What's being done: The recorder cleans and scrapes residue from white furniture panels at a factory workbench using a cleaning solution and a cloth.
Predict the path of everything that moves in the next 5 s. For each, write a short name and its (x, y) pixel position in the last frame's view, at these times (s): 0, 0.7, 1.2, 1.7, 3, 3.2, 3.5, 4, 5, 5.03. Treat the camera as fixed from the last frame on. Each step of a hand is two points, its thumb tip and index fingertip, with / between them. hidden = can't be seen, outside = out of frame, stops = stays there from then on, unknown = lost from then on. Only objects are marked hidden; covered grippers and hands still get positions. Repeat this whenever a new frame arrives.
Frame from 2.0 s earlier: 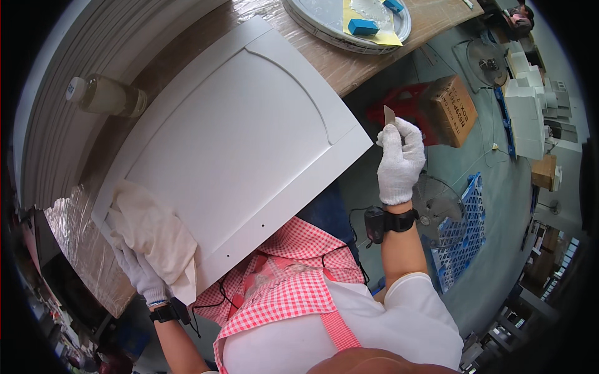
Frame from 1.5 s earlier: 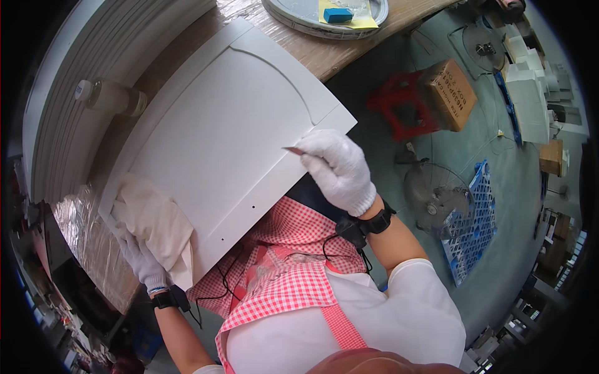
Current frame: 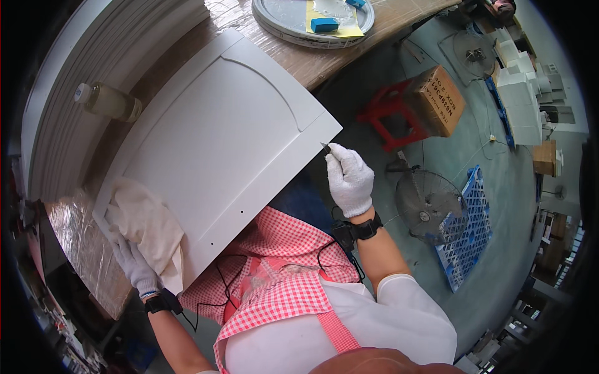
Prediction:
small metal scraper blade: (326, 147) (329, 143) (333, 139) (355, 123) (358, 125) (354, 120) (363, 115) (342, 126) (277, 177) (256, 209)
right hand: (332, 154)/(334, 145) (340, 145)/(343, 137) (338, 148)/(340, 140) (353, 133)/(356, 126) (358, 139)/(358, 132) (351, 133)/(353, 126) (360, 126)/(363, 121) (336, 144)/(338, 134) (295, 187)/(284, 180) (275, 213)/(260, 207)

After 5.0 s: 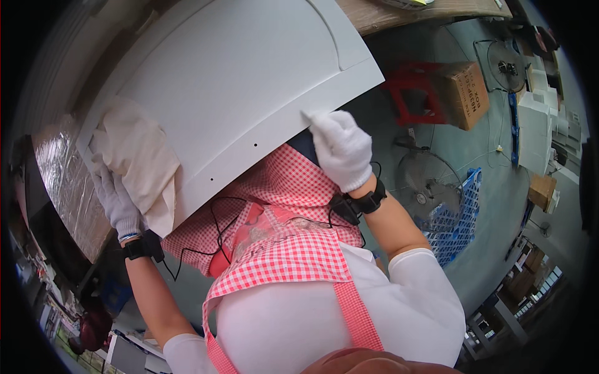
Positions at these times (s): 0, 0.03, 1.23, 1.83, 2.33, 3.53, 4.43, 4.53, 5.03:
white furniture panel: (227, 75) (226, 76) (212, 92) (194, 102) (201, 103) (193, 97) (200, 78) stops
small metal scraper blade: (305, 116) (273, 148) (221, 177) (215, 158) (201, 209) (179, 213) (202, 136) (200, 141) (199, 146)
beige cleaning cloth: (137, 157) (137, 157) (137, 157) (136, 126) (142, 139) stops
clear bottle with white cap: hidden hidden hidden hidden hidden hidden (134, 52) (137, 46) (104, 50)
left hand: (117, 178)/(103, 166) (117, 178)/(103, 167) (155, 200)/(126, 194) (157, 166)/(141, 144) (152, 210)/(156, 195) (151, 212)/(156, 193) (150, 98)/(130, 83) (153, 92)/(129, 79) (87, 60)/(77, 71)
right hand: (322, 132)/(313, 121) (293, 156)/(278, 146) (243, 169)/(228, 166) (235, 164)/(218, 158) (223, 207)/(207, 205) (195, 213)/(184, 211) (213, 141)/(206, 134) (211, 146)/(204, 139) (213, 151)/(203, 145)

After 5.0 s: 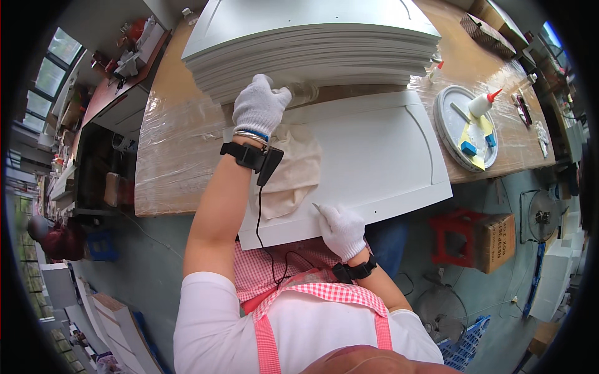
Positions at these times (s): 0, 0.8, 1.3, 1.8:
small metal scraper blade: (317, 208) (338, 199) (387, 96) hidden
clear bottle with white cap: (296, 93) (302, 80) (306, 86) (306, 86)
left hand: (286, 90)/(267, 85) (310, 77)/(284, 56) (268, 96)/(268, 98) (257, 94)/(259, 89)
right hand: (324, 216)/(321, 208) (346, 205)/(347, 204) (387, 96)/(383, 97) (381, 77)/(376, 77)

